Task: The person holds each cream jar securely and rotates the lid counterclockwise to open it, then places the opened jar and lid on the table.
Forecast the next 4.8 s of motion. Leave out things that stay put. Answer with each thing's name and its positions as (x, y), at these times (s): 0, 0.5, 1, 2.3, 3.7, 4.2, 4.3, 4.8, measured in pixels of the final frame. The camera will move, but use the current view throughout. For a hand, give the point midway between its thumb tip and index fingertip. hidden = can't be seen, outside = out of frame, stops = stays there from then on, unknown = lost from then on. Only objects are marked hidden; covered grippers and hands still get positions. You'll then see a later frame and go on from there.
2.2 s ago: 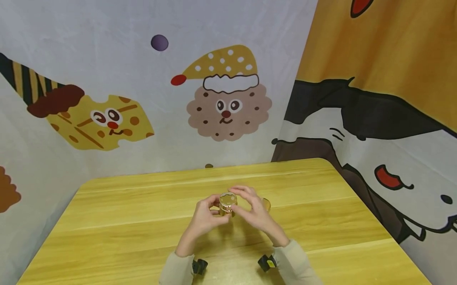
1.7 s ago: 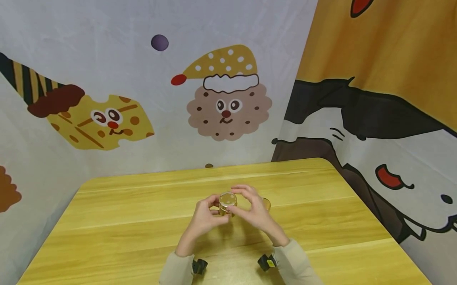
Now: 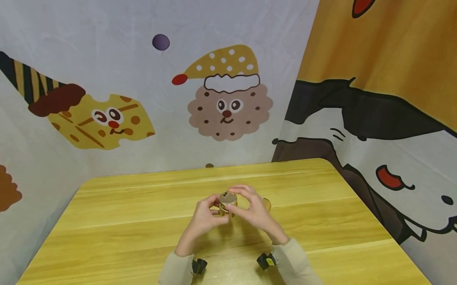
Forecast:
gold cream jar with white inner seal: (225, 209) (225, 208) (219, 205) (199, 208) stops
gold jar lid with white lining: (228, 199) (230, 196) (238, 195) (268, 199) (287, 205) stops
left hand: (229, 210) (228, 209) (220, 209) (200, 212) stops
right hand: (229, 200) (231, 198) (239, 196) (269, 201) (288, 208) stops

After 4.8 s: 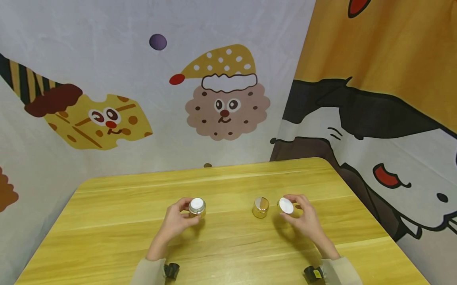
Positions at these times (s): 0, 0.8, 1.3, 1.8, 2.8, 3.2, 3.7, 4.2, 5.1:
gold cream jar with white inner seal: (197, 207) (198, 208) (198, 208) (198, 208) (198, 209) (198, 209) (198, 209) (199, 213) (198, 218)
gold jar lid with white lining: (286, 206) (284, 213) (282, 218) (282, 220) (282, 224) stops
left hand: (199, 211) (199, 212) (200, 212) (199, 212) (200, 213) (200, 213) (200, 214) (200, 216) (200, 222)
right hand: (285, 208) (283, 216) (281, 221) (281, 224) (281, 229) stops

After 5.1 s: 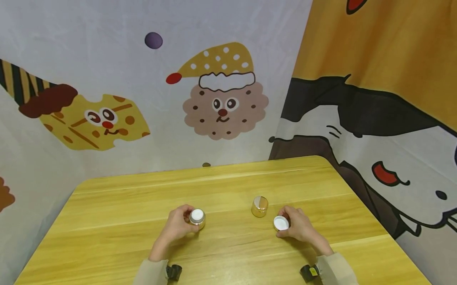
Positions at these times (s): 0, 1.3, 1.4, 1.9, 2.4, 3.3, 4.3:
left hand: (198, 223) (197, 226) (197, 226) (201, 220) (216, 205) (240, 208) (258, 209)

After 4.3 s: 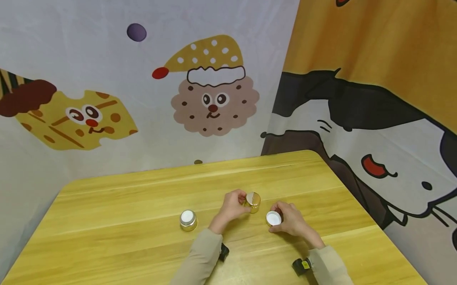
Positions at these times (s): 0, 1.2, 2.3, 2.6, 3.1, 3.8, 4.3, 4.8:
gold cream jar with shiny lid: (252, 202) (252, 202) (250, 196) (248, 193) (243, 188) (237, 186) (227, 184) (221, 184)
left hand: (250, 205) (253, 206) (252, 201) (249, 197) (245, 193) (237, 191) (229, 188) (221, 188)

